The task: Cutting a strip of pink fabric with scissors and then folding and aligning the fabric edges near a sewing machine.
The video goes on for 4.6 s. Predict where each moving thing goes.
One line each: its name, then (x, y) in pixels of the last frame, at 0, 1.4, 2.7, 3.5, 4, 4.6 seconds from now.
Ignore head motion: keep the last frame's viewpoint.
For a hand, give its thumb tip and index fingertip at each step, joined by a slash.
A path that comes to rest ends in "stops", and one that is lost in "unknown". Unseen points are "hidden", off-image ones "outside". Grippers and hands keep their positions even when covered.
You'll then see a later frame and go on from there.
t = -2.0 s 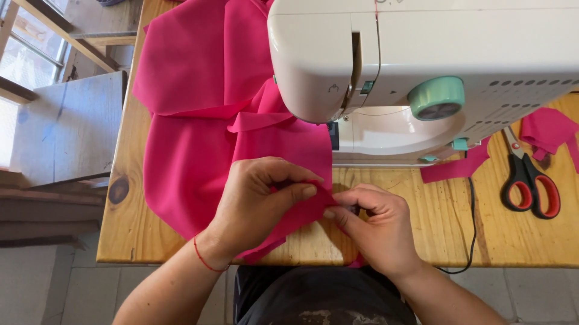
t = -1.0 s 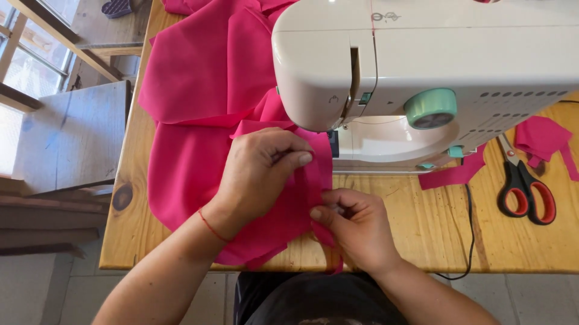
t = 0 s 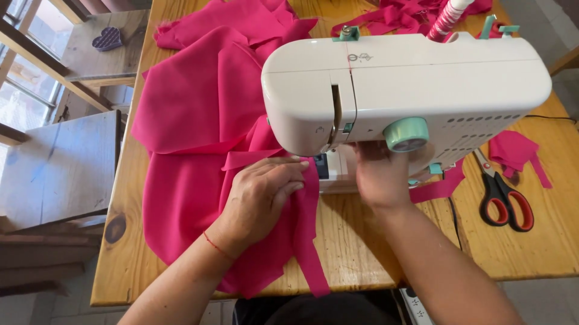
left hand: (304, 180)/(302, 181) (292, 197)/(293, 200) (296, 188)/(295, 181) stops
right hand: (371, 135)/(360, 135) (309, 176)/(305, 176) (304, 188)/(300, 184) (306, 187)/(300, 184) (305, 188)/(299, 185) (300, 193)/(298, 188)

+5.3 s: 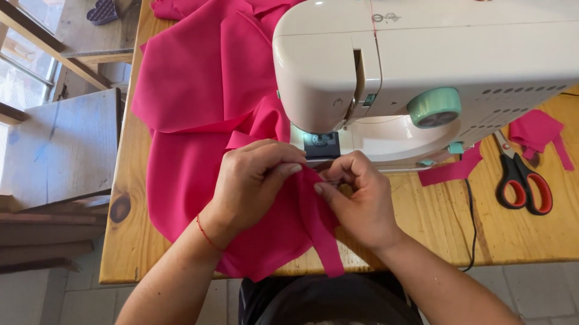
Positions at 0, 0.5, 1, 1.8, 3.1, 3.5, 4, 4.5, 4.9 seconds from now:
long pink fabric strip: (309, 197) (308, 195) (307, 196) (308, 192) (313, 182) (314, 182) (311, 178) stops
right hand: (314, 185)/(328, 179) (313, 189)/(325, 175) (315, 187)/(328, 181) (287, 220)/(315, 185) (317, 185)/(322, 193) (317, 184)/(321, 193) (316, 186)/(320, 188) (315, 185)/(317, 178) (315, 187)/(316, 182)

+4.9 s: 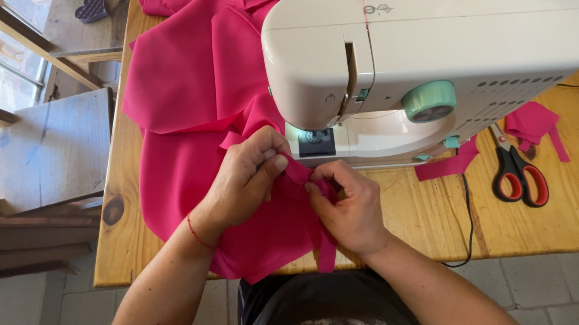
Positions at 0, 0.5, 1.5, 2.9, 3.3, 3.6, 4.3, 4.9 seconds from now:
left hand: (281, 158)/(288, 160) (283, 160)/(290, 164) (289, 154)/(292, 156) (295, 145)/(295, 141) (303, 136)/(305, 122) (297, 138)/(284, 96) (307, 132)/(280, 74) (303, 182)/(308, 144)
right hand: (310, 185)/(311, 180) (308, 188)/(310, 180) (314, 194)/(317, 195) (307, 189)/(308, 184) (316, 182)/(301, 152) (319, 181)/(307, 145) (316, 179)/(306, 138) (317, 180)/(308, 138)

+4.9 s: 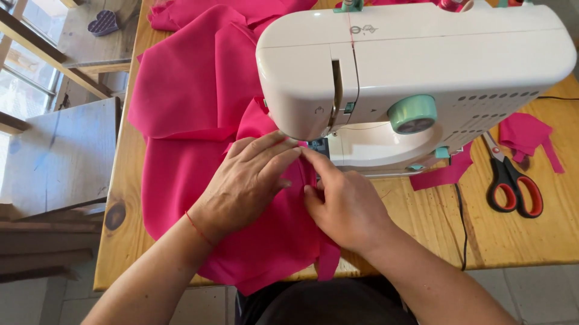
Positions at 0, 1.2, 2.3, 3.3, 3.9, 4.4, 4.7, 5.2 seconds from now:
large pink fabric piece: (212, 153) (219, 142) (215, 139) stops
long pink fabric strip: (308, 179) (316, 183) (319, 194) (318, 194) (317, 196) stops
left hand: (296, 188)/(301, 151) (296, 184)/(308, 138) (294, 188)/(308, 140) (294, 184)/(310, 141) (295, 182)/(309, 140) (296, 184)/(306, 145) stops
right hand: (311, 186)/(303, 146) (312, 186)/(317, 144) (346, 146)/(349, 144) (445, 168)/(447, 154) (434, 159)/(438, 157) (433, 159)/(438, 157) (433, 158)/(438, 156) (438, 151)/(440, 155)

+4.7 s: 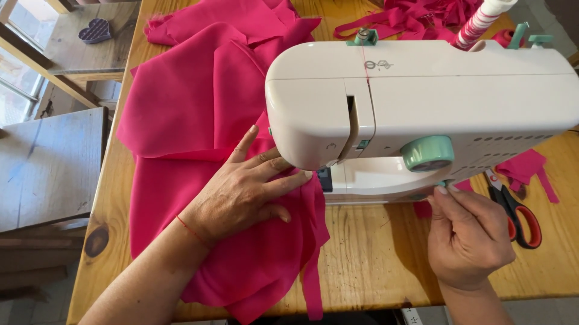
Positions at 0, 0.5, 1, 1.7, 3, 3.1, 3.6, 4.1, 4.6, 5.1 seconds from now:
large pink fabric piece: (210, 165) (210, 167) (210, 166) (211, 166) (214, 168) (214, 165) (224, 164) (215, 168) (222, 176) (224, 183)
left hand: (296, 215)/(308, 175) (292, 217)/(309, 174) (296, 214)/(308, 173) (295, 212)/(311, 171) (292, 215)/(309, 175) (294, 214)/(310, 174) (297, 214)/(311, 174) (293, 210)/(308, 174) (321, 262)/(303, 230) (273, 243)/(273, 213)
right hand: (437, 190)/(443, 189) (444, 184)/(445, 189) (440, 197)/(445, 194) (437, 190)/(437, 191) (379, 213)/(377, 207) (407, 216)/(409, 207) (449, 187)/(468, 191) (336, 223)/(323, 205) (313, 246)/(314, 253) (316, 257)/(312, 249)

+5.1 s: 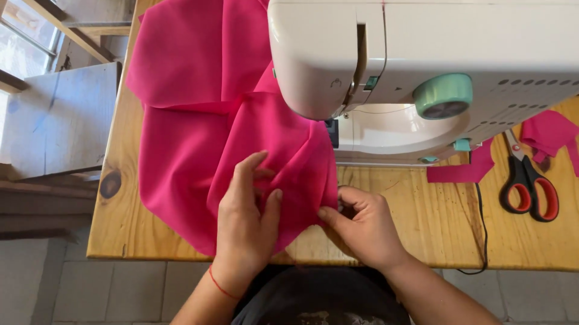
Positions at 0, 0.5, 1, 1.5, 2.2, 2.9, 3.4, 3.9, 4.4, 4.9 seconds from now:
long pink fabric strip: (318, 176) (317, 175) (310, 178) (309, 179) (309, 179) (308, 179) (307, 179) (312, 180) (310, 180) (303, 179)
left hand: (273, 193)/(274, 163) (312, 219)/(308, 195) (313, 228)/(321, 220) (317, 232)/(318, 233) (322, 239)/(325, 228) (321, 240)/(323, 233) (295, 208)/(288, 194) (303, 206)/(293, 194) (300, 204)/(296, 204) (291, 205)/(288, 188)
right hand: (316, 210)/(312, 204) (319, 218)/(319, 214) (320, 224)/(335, 238) (322, 231)/(326, 238) (324, 236)/(322, 240) (342, 230)/(335, 222) (330, 232)/(326, 224) (335, 233)/(323, 224) (335, 232)/(323, 224) (328, 232)/(321, 224)

